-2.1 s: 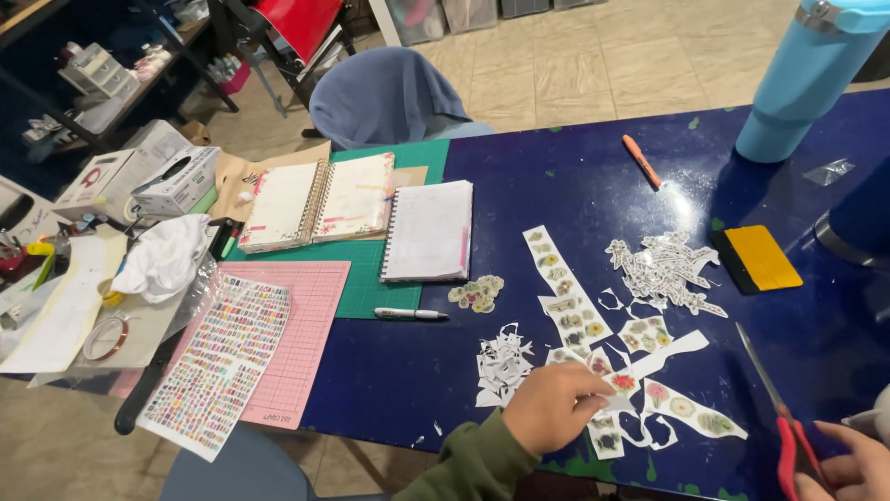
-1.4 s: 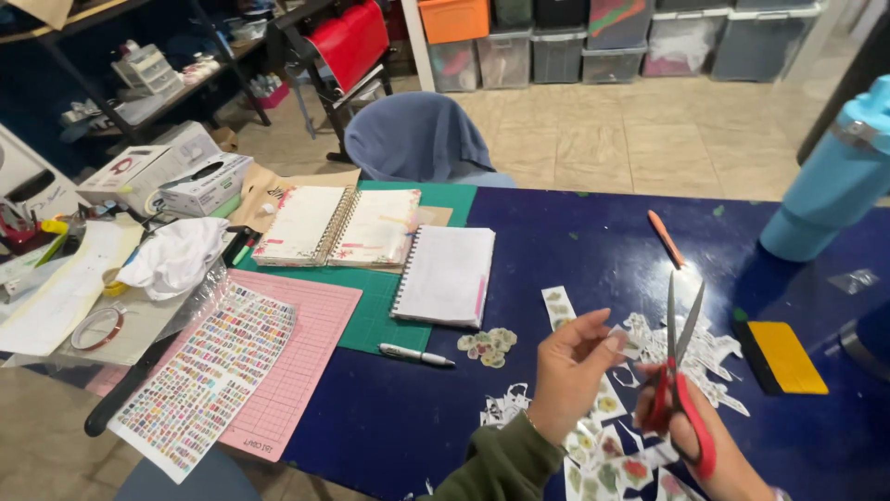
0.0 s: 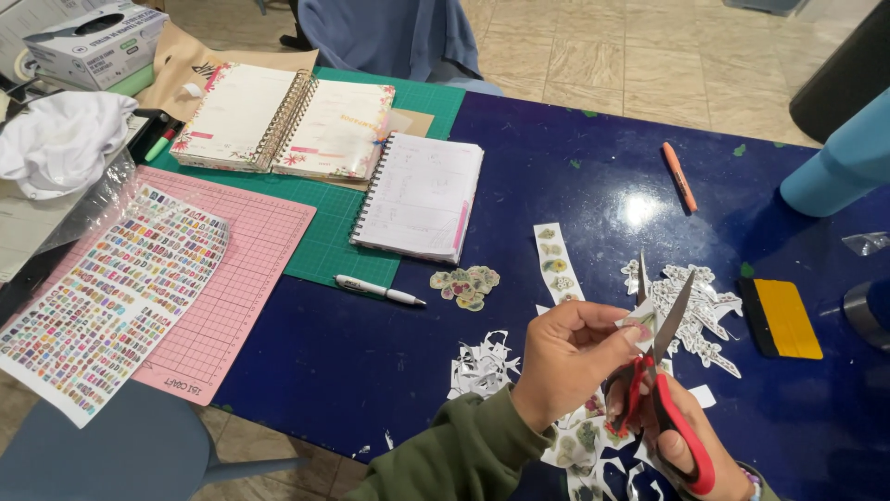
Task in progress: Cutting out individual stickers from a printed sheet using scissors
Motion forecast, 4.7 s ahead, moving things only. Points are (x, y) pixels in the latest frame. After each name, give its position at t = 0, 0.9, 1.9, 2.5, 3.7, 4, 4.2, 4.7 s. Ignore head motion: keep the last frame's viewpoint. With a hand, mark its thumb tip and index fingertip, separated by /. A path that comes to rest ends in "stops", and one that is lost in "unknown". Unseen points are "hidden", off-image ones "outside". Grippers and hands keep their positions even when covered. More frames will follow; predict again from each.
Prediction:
red-handled scissors: (648, 362) (649, 365) (646, 368) (650, 369) (655, 374) stops
pink flower sticker piece: (640, 324) (639, 326) (633, 327) (636, 335) (646, 343) (653, 341) stops
left hand: (642, 335)/(626, 325) (636, 332)/(632, 319) (631, 332)/(625, 314) (635, 338)/(629, 321) (640, 346)/(630, 341) (650, 349)/(640, 339) (652, 351)/(637, 344) (651, 351)/(635, 348)
right hand: (669, 438)/(619, 391) (670, 434)/(612, 372) (665, 440)/(611, 378) (671, 445)/(615, 375) (683, 446)/(622, 386) (686, 445)/(637, 399) (685, 443)/(639, 400) (683, 445)/(633, 415)

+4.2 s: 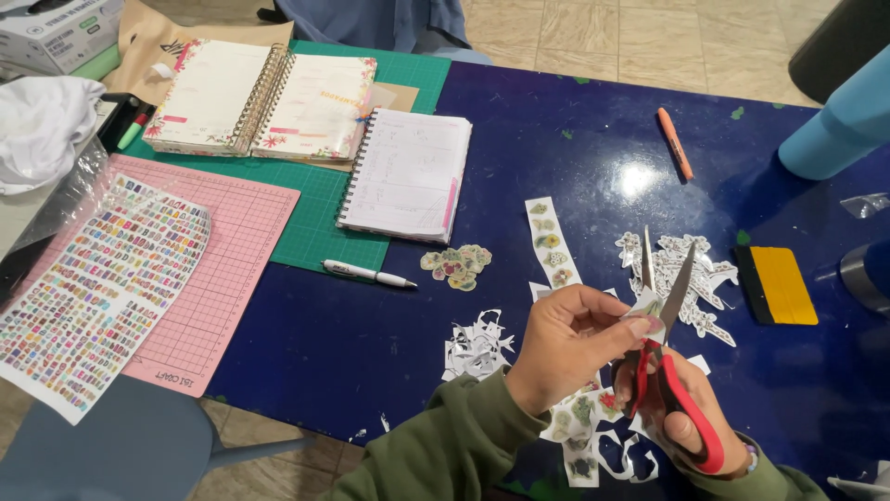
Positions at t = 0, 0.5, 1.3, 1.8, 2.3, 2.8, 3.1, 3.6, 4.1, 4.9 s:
pink flower sticker piece: (647, 317) (646, 317) (643, 315) (643, 314) (639, 317) (646, 324) (640, 320) (635, 320) (625, 316) (627, 296)
left hand: (643, 327)/(628, 320) (642, 327)/(626, 325) (641, 326)/(622, 323) (638, 323)/(624, 321) (630, 321)/(618, 317) (641, 330)/(627, 327) (630, 322)/(623, 316) (625, 318)/(621, 310) (616, 307)/(617, 293) (619, 311)/(605, 289)
right hand: (676, 419)/(630, 376) (675, 421)/(624, 391) (665, 416)/(623, 389) (662, 414)/(613, 355) (668, 420)/(612, 361) (673, 419)/(627, 382) (677, 423)/(617, 358) stops

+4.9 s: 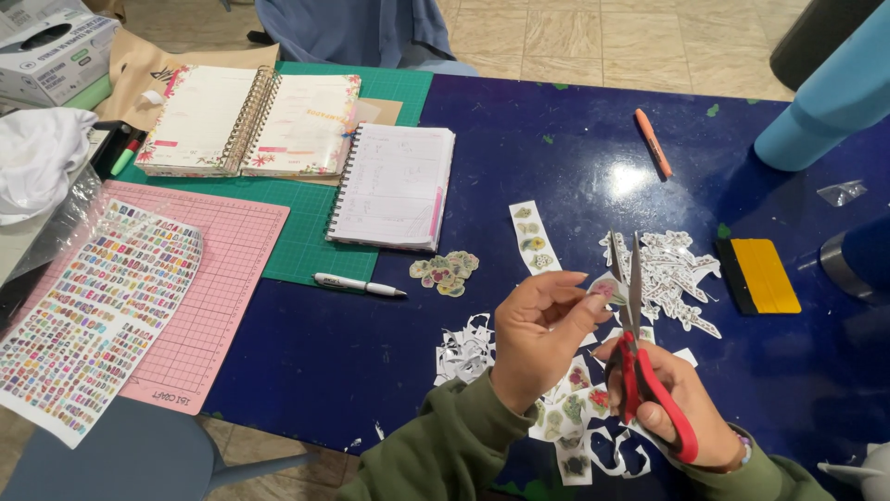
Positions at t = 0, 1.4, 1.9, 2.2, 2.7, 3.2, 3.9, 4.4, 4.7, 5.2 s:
pink flower sticker piece: (606, 291) (606, 300) (604, 302) (611, 303) (614, 306) (618, 308) (620, 306) (620, 306) (618, 305) (623, 311)
left hand: (599, 306)/(585, 285) (598, 302)/(599, 292) (595, 303)/(597, 290) (605, 312)/(606, 302) (605, 313)/(606, 303) (608, 314)/(607, 305) (616, 316)/(612, 304) (611, 315)/(610, 304) (608, 314)/(608, 302) (615, 321)/(615, 308)

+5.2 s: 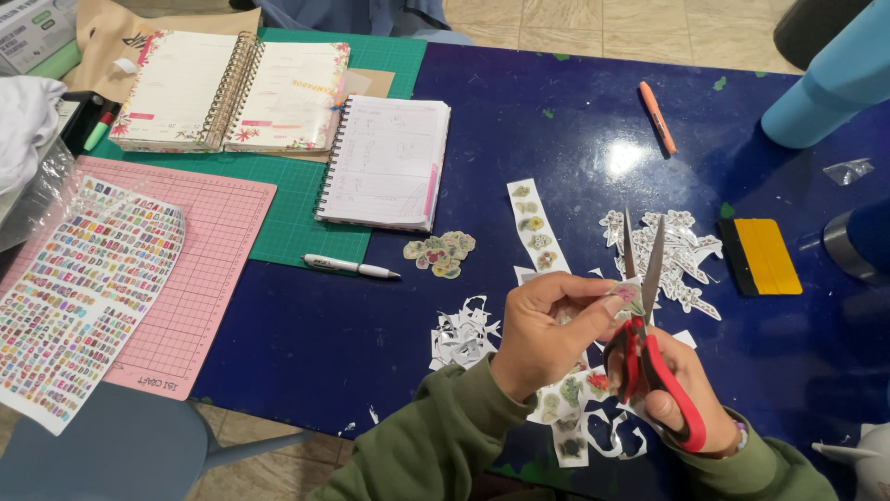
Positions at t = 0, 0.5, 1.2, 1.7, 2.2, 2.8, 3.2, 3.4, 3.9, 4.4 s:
red-handled scissors: (638, 324) (636, 325) (637, 326) (631, 327) (628, 329) (625, 330) (622, 332) (620, 332) (627, 328) (634, 326)
pink flower sticker piece: (627, 295) (623, 294) (625, 298) (613, 294) (606, 292) (604, 292) (599, 289) (595, 287) (612, 286) (617, 292)
left hand: (619, 306)/(619, 292) (609, 297)/(608, 285) (618, 302)/(615, 295) (605, 292)/(602, 274) (599, 284)/(592, 268) (597, 285)/(591, 270) (589, 280)/(587, 267) (588, 279)/(584, 265) (612, 305)/(608, 273) (621, 307)/(612, 277)
right hand: (655, 399)/(604, 342) (658, 403)/(601, 340) (657, 404)/(603, 337) (656, 406)/(599, 343) (649, 407)/(597, 347) (643, 404)/(596, 350) (638, 402)/(595, 351) (635, 403)/(593, 352) (640, 403)/(601, 358) (647, 401)/(612, 367)

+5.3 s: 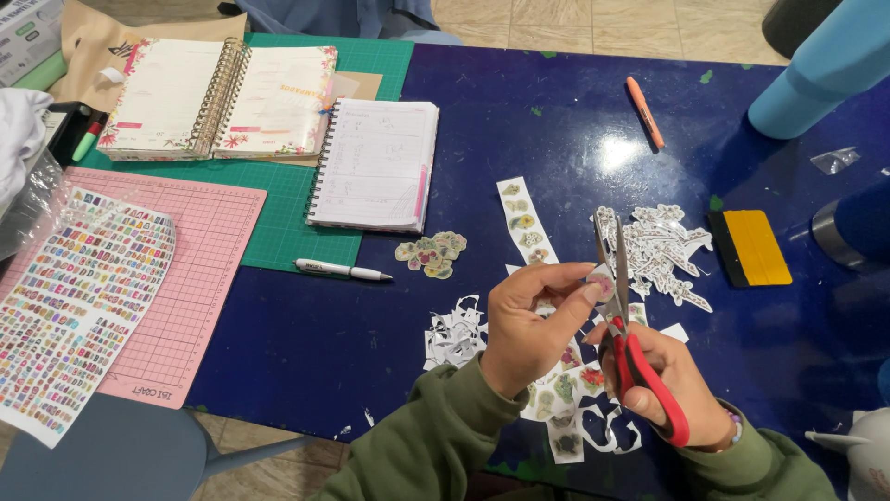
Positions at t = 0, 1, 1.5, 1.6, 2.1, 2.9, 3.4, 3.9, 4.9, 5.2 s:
left hand: (599, 289)/(594, 271) (603, 297)/(601, 284) (601, 297)/(598, 283) (600, 296)/(598, 281) (591, 287)/(584, 272) (594, 294)/(590, 288) (598, 296)/(585, 289) (595, 291)/(582, 279) stops

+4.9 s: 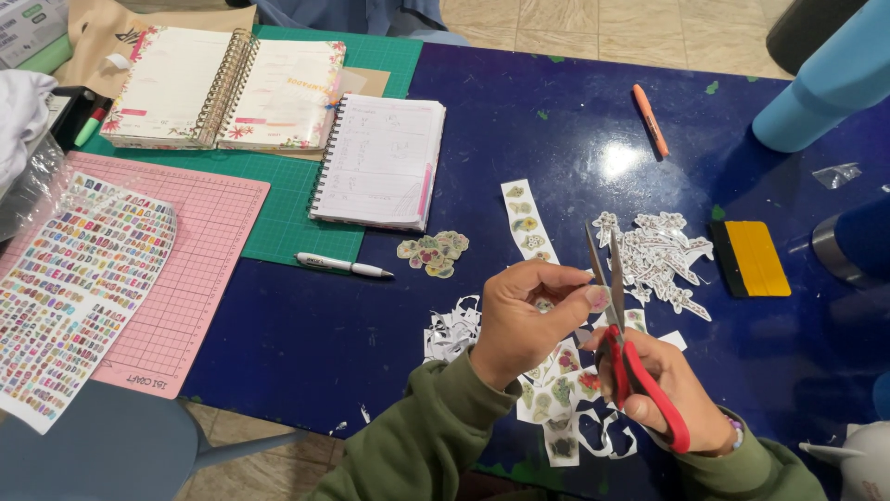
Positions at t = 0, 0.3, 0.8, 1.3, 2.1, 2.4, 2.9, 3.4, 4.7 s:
red-handled scissors: (616, 333) (614, 332) (618, 330) (613, 331) (615, 331) (616, 330) (614, 331) (659, 299) (745, 285)
pink flower sticker piece: (598, 296) (596, 295) (601, 295) (592, 291) (597, 296) (600, 296) (592, 292) (490, 240) hidden
left hand: (600, 296)/(591, 283) (597, 294)/(589, 281) (605, 298)/(591, 285) (597, 288)/(583, 274) (600, 295)/(589, 280) (601, 295)/(590, 281) (593, 287)/(582, 275) (486, 241)/(477, 217) (545, 414)/(527, 390)
right hand: (631, 403)/(585, 348) (631, 403)/(585, 350) (633, 399)/(587, 347) (628, 401)/(587, 350) (634, 403)/(588, 349) (631, 402)/(589, 349) (626, 402)/(589, 352) (656, 360)/(620, 316) (726, 323)/(690, 293)

